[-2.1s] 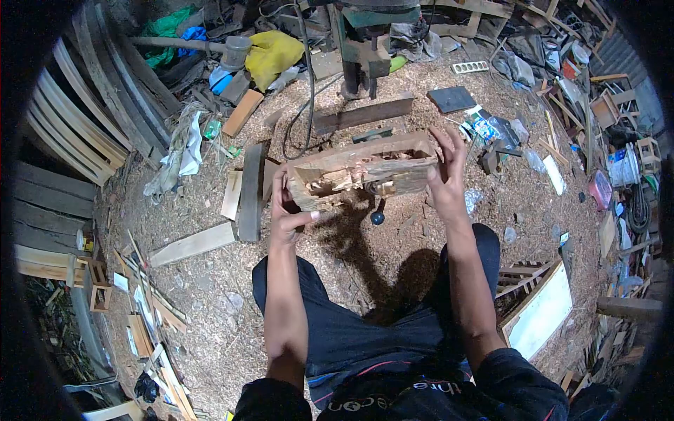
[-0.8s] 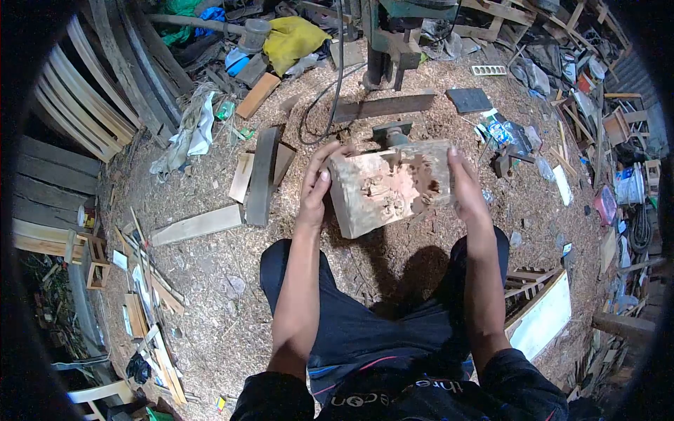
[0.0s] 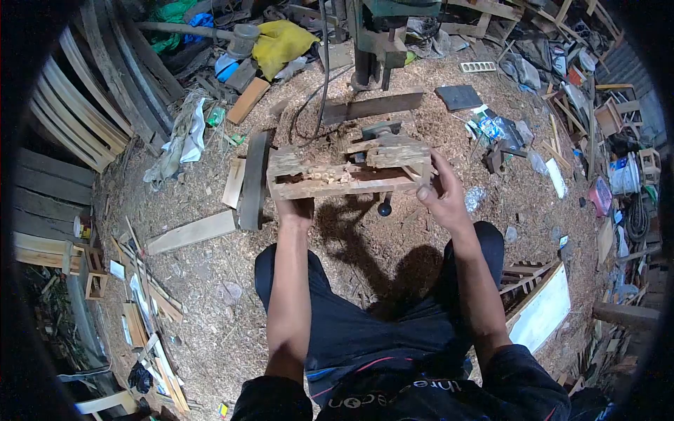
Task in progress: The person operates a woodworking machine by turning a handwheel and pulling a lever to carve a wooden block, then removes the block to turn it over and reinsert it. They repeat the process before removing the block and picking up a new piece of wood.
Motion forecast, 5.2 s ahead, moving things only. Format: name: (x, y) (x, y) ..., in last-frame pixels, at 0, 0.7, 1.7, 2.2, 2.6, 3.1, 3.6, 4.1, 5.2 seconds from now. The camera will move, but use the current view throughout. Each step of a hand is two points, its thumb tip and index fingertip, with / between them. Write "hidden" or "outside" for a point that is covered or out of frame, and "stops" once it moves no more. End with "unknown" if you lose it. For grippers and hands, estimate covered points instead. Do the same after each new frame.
hollowed, carved wooden block: (351, 169) (352, 171) (376, 182) (370, 188) (373, 189) (375, 181) (377, 183) (386, 189) (392, 163)
left hand: (274, 170)/(290, 158) (281, 169)/(295, 166) (324, 186)/(307, 159) (314, 192)/(308, 166) (318, 201)/(311, 177) (329, 191)/(318, 173) (337, 195)/(326, 176) (341, 209)/(329, 183) (314, 164)/(332, 159)
right hand: (420, 191)/(425, 148) (420, 202)/(429, 149) (429, 173)/(438, 147) (415, 209)/(445, 159) (406, 202)/(442, 154) (396, 200)/(416, 184) (399, 204)/(424, 183) (427, 184)/(433, 161) (446, 170)/(451, 153)

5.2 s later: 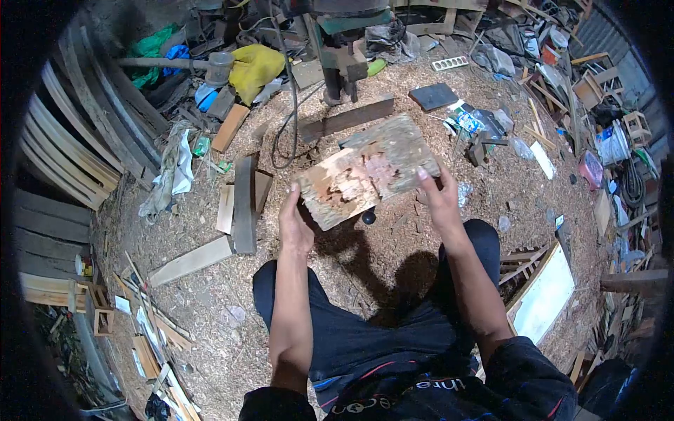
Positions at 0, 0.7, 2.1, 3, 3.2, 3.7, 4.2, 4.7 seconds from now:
hollowed, carved wooden block: (365, 172) (369, 178) (368, 199) (353, 193) (352, 194) (349, 209) (347, 210) (336, 215)
left hand: (292, 183)/(310, 176) (299, 217)/(294, 167) (303, 192)/(313, 197) (281, 189)/(294, 194) (280, 190)/(294, 194) (281, 193)/(305, 206) (273, 191)/(295, 202) (266, 198)/(281, 204)
right hand: (418, 171)/(423, 153) (406, 194)/(416, 164) (366, 224)/(344, 200) (386, 207)/(377, 189) (395, 181)/(407, 149) (397, 177)/(392, 163) (405, 173)/(391, 183) (386, 192)/(381, 176)

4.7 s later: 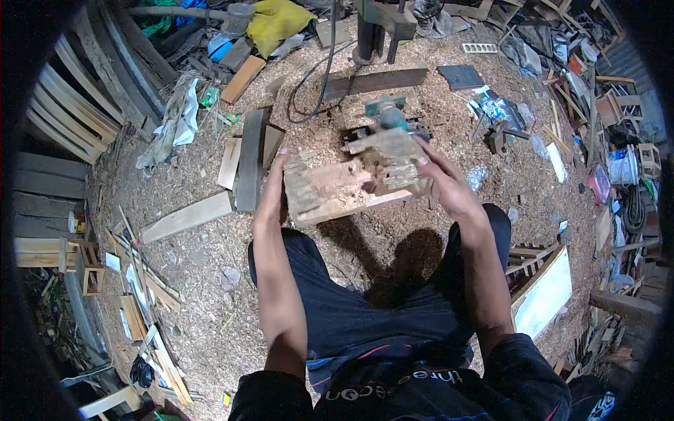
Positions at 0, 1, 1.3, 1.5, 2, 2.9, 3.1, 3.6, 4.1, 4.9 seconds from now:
hollowed, carved wooden block: (356, 179) (324, 200) (321, 199) (327, 203) stops
solid brown wooden block: (273, 143) (273, 143) (273, 143) (273, 143) (273, 143) (263, 155) (249, 155) (309, 135) (334, 129) (334, 126)
dark gray wooden plank: (251, 159) (251, 159) (251, 159) (251, 159) (232, 146) stops
left hand: (285, 150)/(299, 160) (291, 211)/(291, 211) (270, 208)/(271, 209) (250, 209)/(250, 212) (223, 183)/(217, 180) (223, 179)/(224, 181) (194, 169)/(198, 181) (239, 150)/(244, 143) (268, 135)/(267, 127) (284, 138)/(272, 119)
right hand: (421, 160)/(415, 143) (342, 195)/(351, 179) (316, 198)/(320, 176) (284, 188)/(286, 169) (270, 168)/(272, 151) (271, 129)/(285, 130) (255, 132)/(277, 126) (338, 103)/(343, 107) (369, 106)/(367, 105) (378, 115)/(385, 103)

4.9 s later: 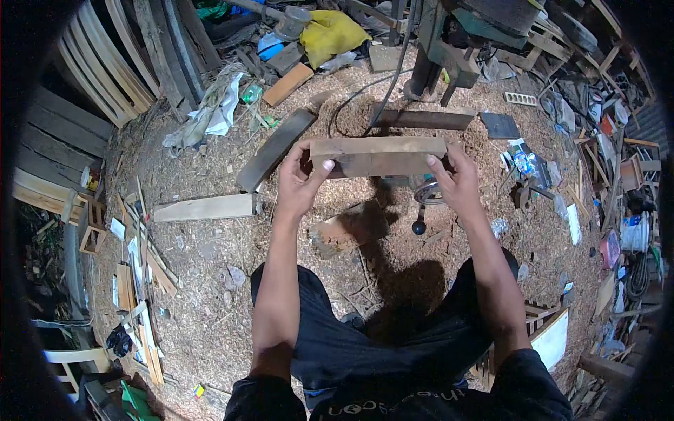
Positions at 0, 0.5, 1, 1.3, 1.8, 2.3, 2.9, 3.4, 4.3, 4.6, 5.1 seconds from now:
solid brown wooden block: (377, 157) (358, 178) (359, 179) (360, 177) (337, 161) (342, 162) (347, 202) (333, 173) (343, 186) (353, 183) (345, 158)
left hand: (333, 163)/(323, 140) (312, 160)/(311, 167) (300, 160)/(311, 163) (302, 159)/(314, 159) (293, 160)/(290, 149) (296, 168)/(298, 163) (306, 195)/(300, 224) (278, 170)/(283, 173) (285, 162)/(290, 186) (299, 165)/(298, 180) (305, 186)/(289, 176)
right hand: (427, 159)/(435, 148) (400, 163)/(408, 161) (400, 158)/(414, 167) (406, 158)/(412, 159) (392, 190)/(385, 169) (390, 177)/(390, 151) (378, 188)/(387, 168) (372, 163)/(385, 145) (384, 158)/(392, 166) (393, 162)/(401, 158) (400, 178)/(408, 162)

